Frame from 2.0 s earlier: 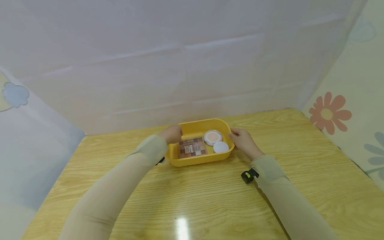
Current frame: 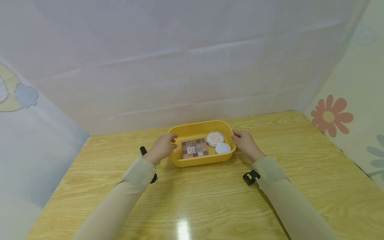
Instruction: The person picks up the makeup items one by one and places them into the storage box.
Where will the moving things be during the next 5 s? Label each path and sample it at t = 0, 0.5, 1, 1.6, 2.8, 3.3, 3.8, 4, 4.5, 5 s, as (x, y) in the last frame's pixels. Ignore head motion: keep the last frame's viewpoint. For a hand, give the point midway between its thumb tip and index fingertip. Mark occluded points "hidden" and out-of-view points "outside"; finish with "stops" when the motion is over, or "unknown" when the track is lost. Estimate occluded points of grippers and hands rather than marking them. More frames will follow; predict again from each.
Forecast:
left hand: (182, 141) (177, 140) (171, 140) (165, 140) (160, 153) unknown

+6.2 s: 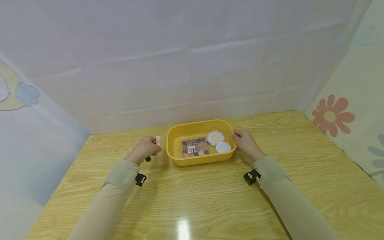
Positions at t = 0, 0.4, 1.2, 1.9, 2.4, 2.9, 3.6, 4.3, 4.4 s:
pink lipstick tube: (158, 143) (161, 142) (166, 139) (169, 138) (171, 136) (174, 134) (177, 133) (183, 131) hidden
left hand: (165, 149) (167, 145) (171, 142) (174, 140) (175, 138) (178, 136) (179, 134) (186, 132) unknown

